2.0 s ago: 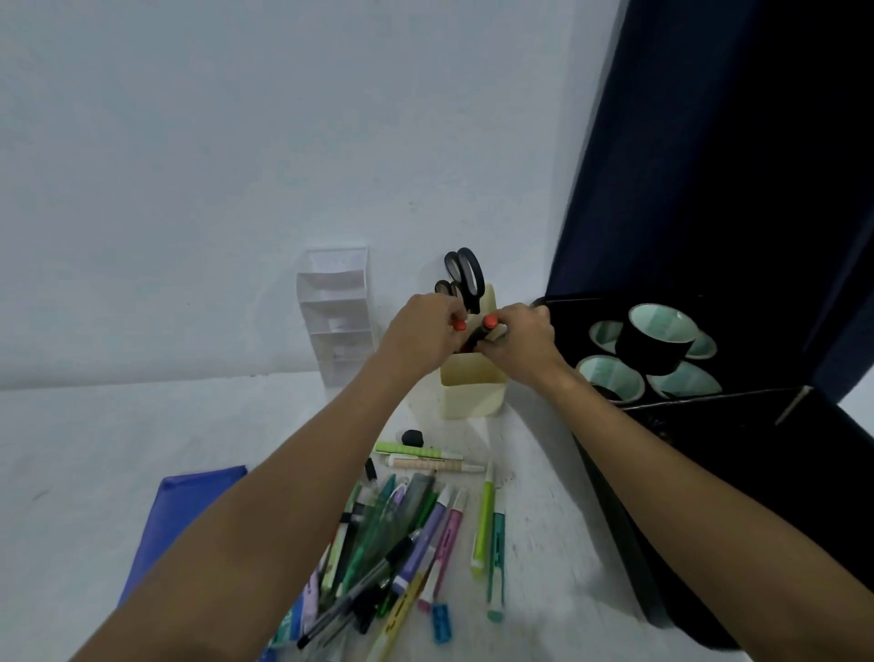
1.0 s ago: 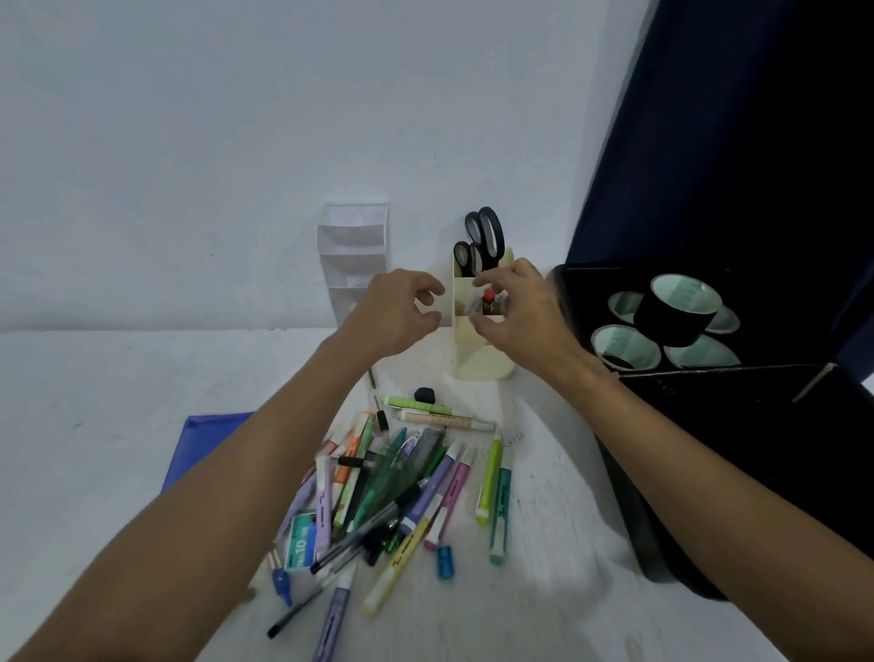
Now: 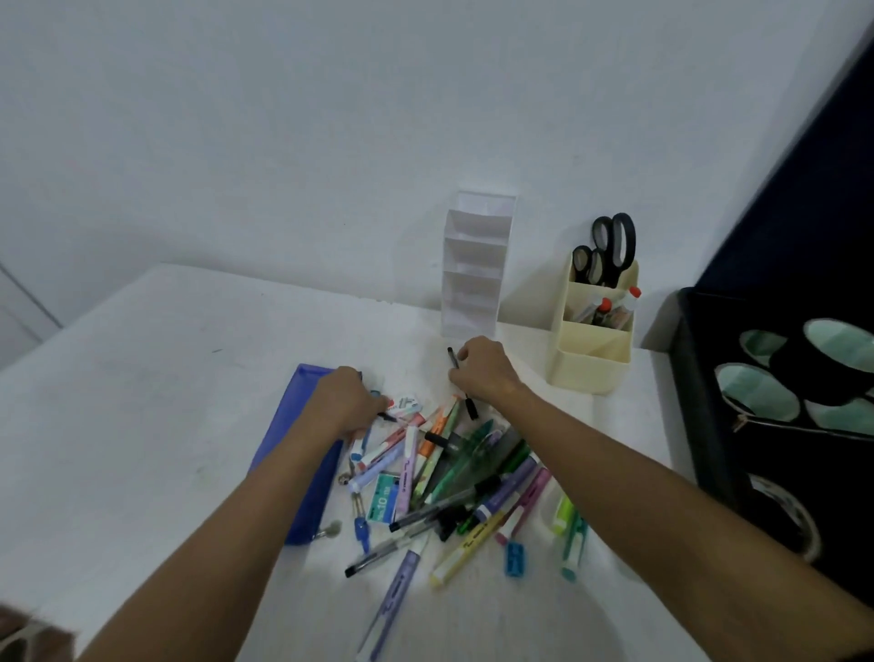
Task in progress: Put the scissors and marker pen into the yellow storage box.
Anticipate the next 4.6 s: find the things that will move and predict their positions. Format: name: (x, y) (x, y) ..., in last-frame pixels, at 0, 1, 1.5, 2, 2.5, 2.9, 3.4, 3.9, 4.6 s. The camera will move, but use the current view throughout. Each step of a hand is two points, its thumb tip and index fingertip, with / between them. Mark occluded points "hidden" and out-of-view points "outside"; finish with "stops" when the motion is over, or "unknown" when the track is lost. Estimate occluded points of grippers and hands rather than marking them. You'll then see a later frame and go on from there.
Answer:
clear pen with black cap: (462, 382) (636, 310) (593, 333) (585, 345) stops
clear pen with black cap: (381, 414) (593, 309) (575, 325) (567, 342) stops
clear pen with black cap: (434, 509) (434, 509) (434, 509) (434, 509) (434, 509) (420, 522) (508, 387) (662, 300) (618, 346)
clear pen with black cap: (386, 550) (386, 550) (386, 550) (386, 550) (386, 550) (381, 552) (461, 419) (611, 297) (593, 339)
left hand: (385, 399)/(362, 415) (608, 283)/(603, 278) (580, 327)/(586, 320) (533, 337)/(539, 318) (380, 507)/(378, 509) (372, 577)/(371, 557) (434, 404)/(437, 409) (621, 272)/(612, 279) (616, 347)/(608, 340)
right hand: (457, 374)/(467, 376) (632, 304)/(634, 289) (595, 342)/(590, 322) (590, 350)/(591, 313) (453, 481)/(438, 471) (423, 532)/(414, 522) (505, 382)/(496, 368) (670, 292)/(666, 281) (613, 352)/(610, 338)

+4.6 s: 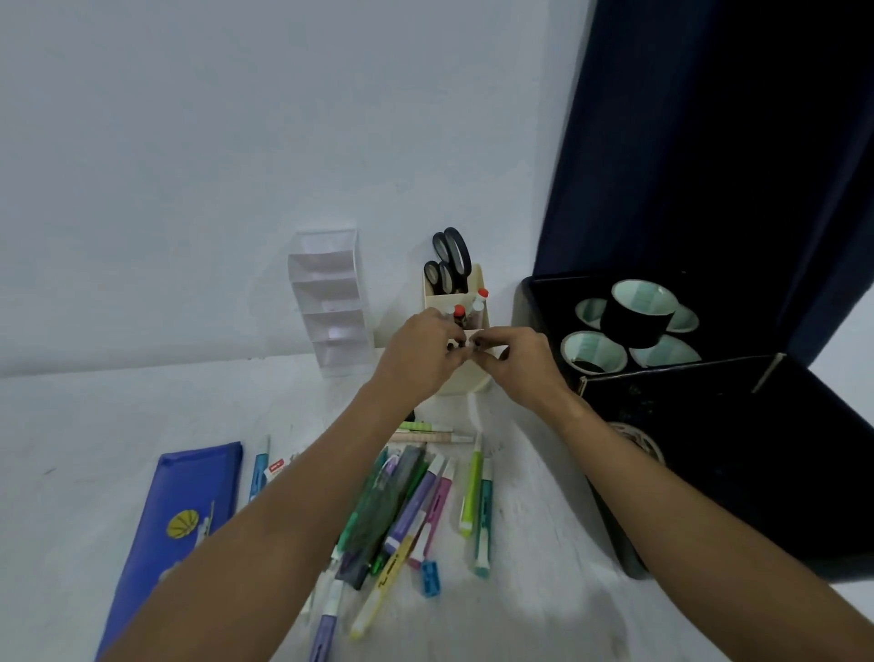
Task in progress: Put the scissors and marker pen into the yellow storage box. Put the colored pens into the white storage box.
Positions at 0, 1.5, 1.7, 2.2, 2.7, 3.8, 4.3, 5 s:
blue highlighter: (258, 472) (258, 472) (258, 472) (251, 455) (259, 293) (291, 277) (292, 276) (298, 279)
orange highlighter: (327, 484) (327, 484) (327, 484) (321, 448) (307, 379) (304, 275) stops
left hand: (472, 347)/(466, 341) (258, 479)/(243, 484) (255, 506)/(231, 524) (236, 451)/(223, 459) (243, 281)/(235, 267) (296, 278)/(295, 270) (294, 277)/(294, 271) (290, 280)/(293, 279)
right hand: (473, 351)/(469, 339) (365, 434)/(357, 424) (329, 449)/(344, 426) (316, 427)/(336, 406) (315, 361)/(333, 343) (304, 277)/(307, 276) (314, 278)/(309, 276) (329, 284)/(310, 276)

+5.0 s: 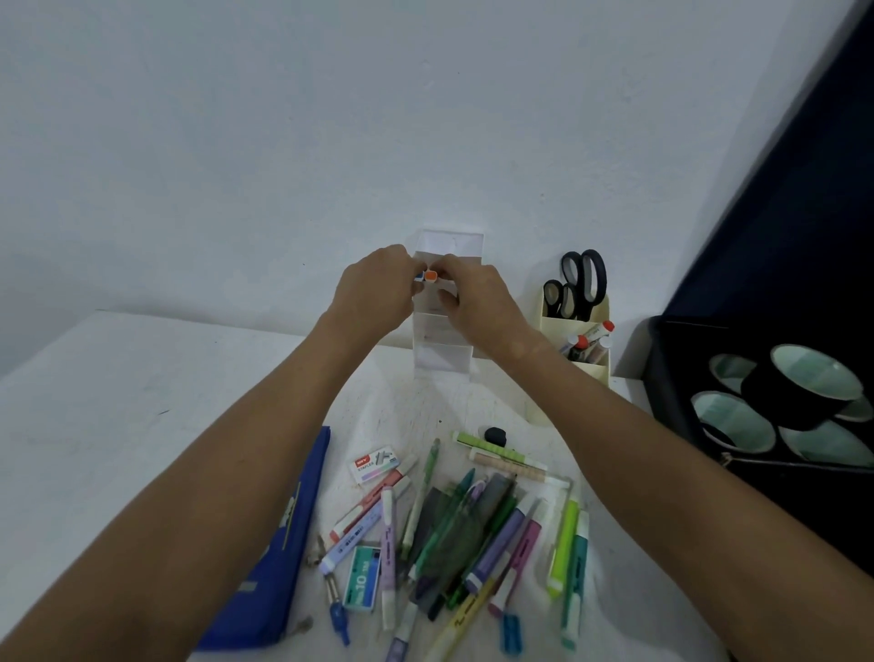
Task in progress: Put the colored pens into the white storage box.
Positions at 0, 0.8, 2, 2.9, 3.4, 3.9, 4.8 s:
periwinkle highlighter: (354, 536) (349, 537) (401, 303) (450, 277) stops
lilac highlighter: (388, 556) (388, 558) (473, 309) (467, 278) (457, 278) stops
coral red highlighter: (369, 502) (369, 502) (369, 502) (369, 502) (369, 502) (369, 502) (380, 487)
left hand: (412, 277)/(413, 275) (367, 538)/(339, 539) (388, 302)/(384, 310) (455, 279)/(438, 279) (444, 276)/(440, 268) (446, 278)/(435, 265) (361, 517)/(350, 510)
right hand: (451, 288)/(433, 276) (373, 518)/(398, 507) (493, 293)/(501, 277) (459, 278)/(456, 273) (462, 279)/(445, 260) (467, 287)/(456, 266) (501, 462)/(505, 446)

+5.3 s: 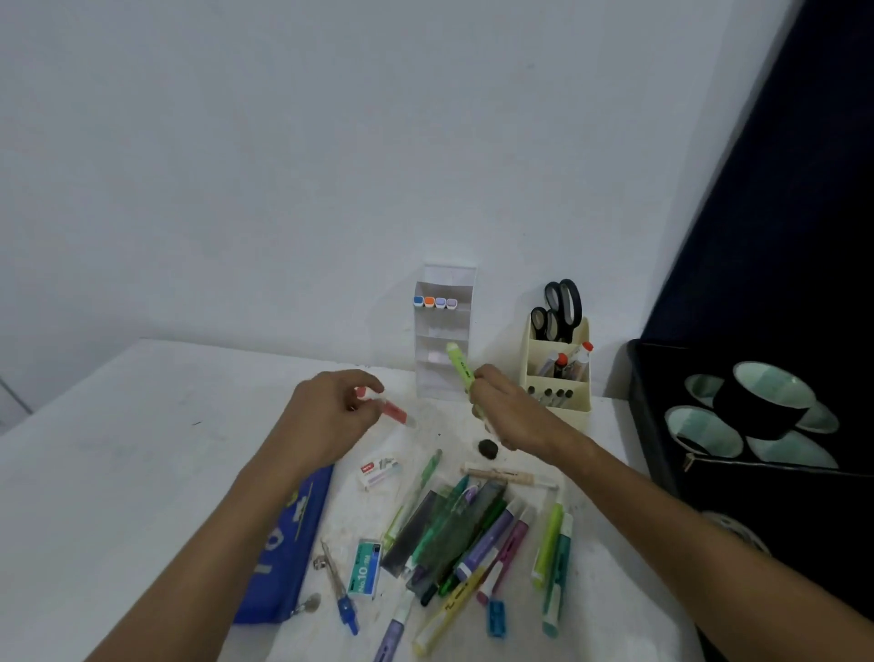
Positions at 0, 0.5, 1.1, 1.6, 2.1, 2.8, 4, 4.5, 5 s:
coral red highlighter: (385, 407) (431, 417) (395, 406) (423, 281) (403, 288) (415, 328) stops
light green highlighter: (467, 375) (436, 464) (434, 460) (475, 307) (473, 299) (429, 331) stops
beige highlighter: (508, 476) (508, 476) (508, 476) (508, 476) (508, 476) (508, 476) (508, 476) (475, 461) (496, 429)
left hand: (383, 398)/(385, 391) (418, 402)/(426, 401) (386, 396)/(383, 384) (409, 286)/(413, 271) (408, 301)/(410, 289) (420, 332)/(418, 328) (385, 447)/(379, 434) (412, 437)/(401, 438) (496, 530)/(475, 525)
right hand: (472, 386)/(469, 398) (438, 472)/(437, 439) (462, 438)/(437, 420) (475, 299)/(485, 286) (464, 304)/(468, 293) (427, 334)/(427, 319) (477, 457)/(468, 444) (474, 464)/(470, 452) (489, 429)/(484, 422)

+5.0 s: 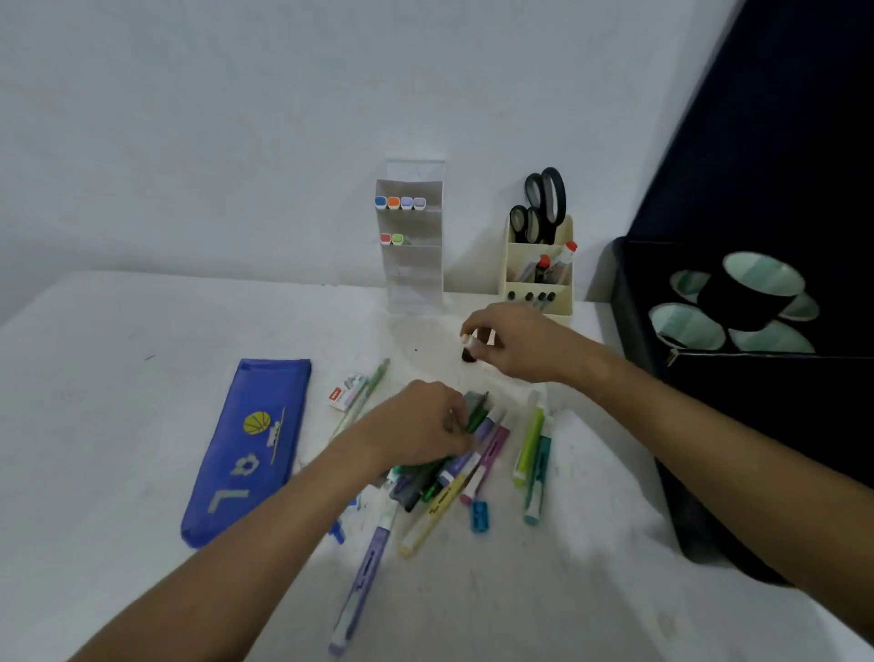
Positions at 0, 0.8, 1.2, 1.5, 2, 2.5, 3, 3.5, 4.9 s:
purple highlighter: (468, 446) (390, 229) (397, 230) (404, 239) stops
beige highlighter: (472, 338) (474, 213) (432, 226) (416, 228) (417, 237) stops
violet highlighter: (363, 577) (363, 577) (363, 577) (363, 577) (363, 577) (363, 577) (363, 577) (353, 587) (378, 264)
pale yellow highlighter: (437, 508) (437, 508) (437, 508) (437, 508) (437, 508) (437, 508) (437, 508) (408, 532) (400, 272)
left hand: (477, 441)/(456, 437) (385, 218)/(378, 235) (408, 219)/(401, 226) (417, 235)/(425, 217) (405, 232)/(404, 228) (412, 262)/(406, 230) (359, 510)/(343, 516) (356, 612)/(335, 619) (389, 270)/(389, 261)
right hand: (466, 341)/(461, 335) (467, 231)/(471, 218) (432, 240)/(428, 230) (421, 240)/(406, 227) (426, 241)/(420, 238) (431, 267)/(414, 224) (438, 478)/(428, 472) (404, 537)/(378, 515) (389, 274)/(389, 262)

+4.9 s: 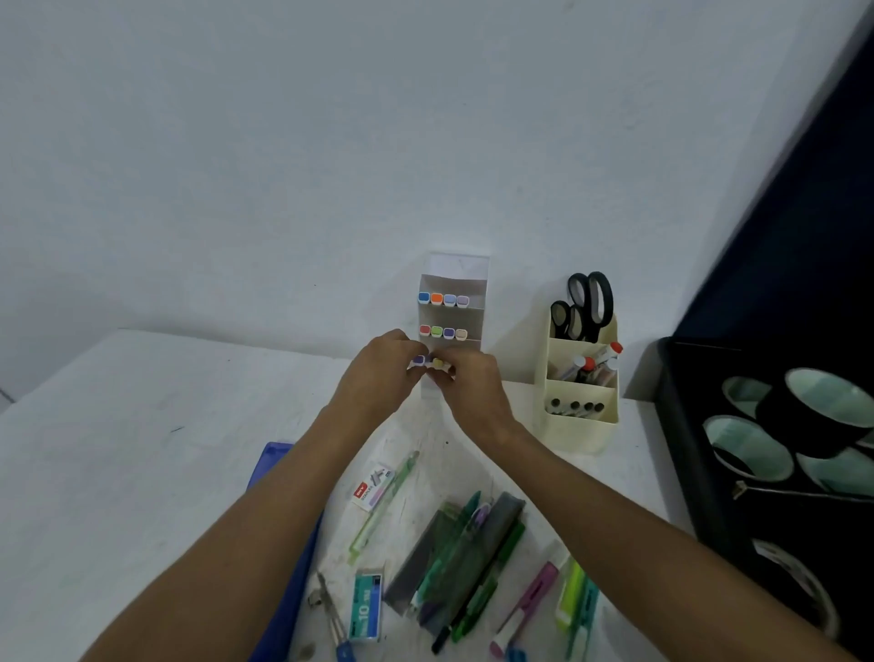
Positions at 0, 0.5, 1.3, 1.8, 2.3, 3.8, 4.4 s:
magenta highlighter: (529, 602) (529, 602) (529, 602) (543, 600) (506, 550) (445, 363) (447, 361)
neon lime highlighter: (569, 591) (569, 591) (569, 591) (579, 573) (550, 540) (458, 364) (457, 364)
left hand: (426, 362)/(427, 351) (431, 353)/(428, 346) (477, 519)/(480, 504) (528, 624)/(496, 627) (498, 553)/(475, 551) (445, 356)/(443, 353) (448, 380)/(444, 352)
right hand: (427, 366)/(427, 353) (436, 364)/(434, 352) (527, 549)/(521, 539) (544, 603)/(573, 591) (560, 572)/(573, 566) (455, 364)/(451, 360) (460, 396)/(453, 353)

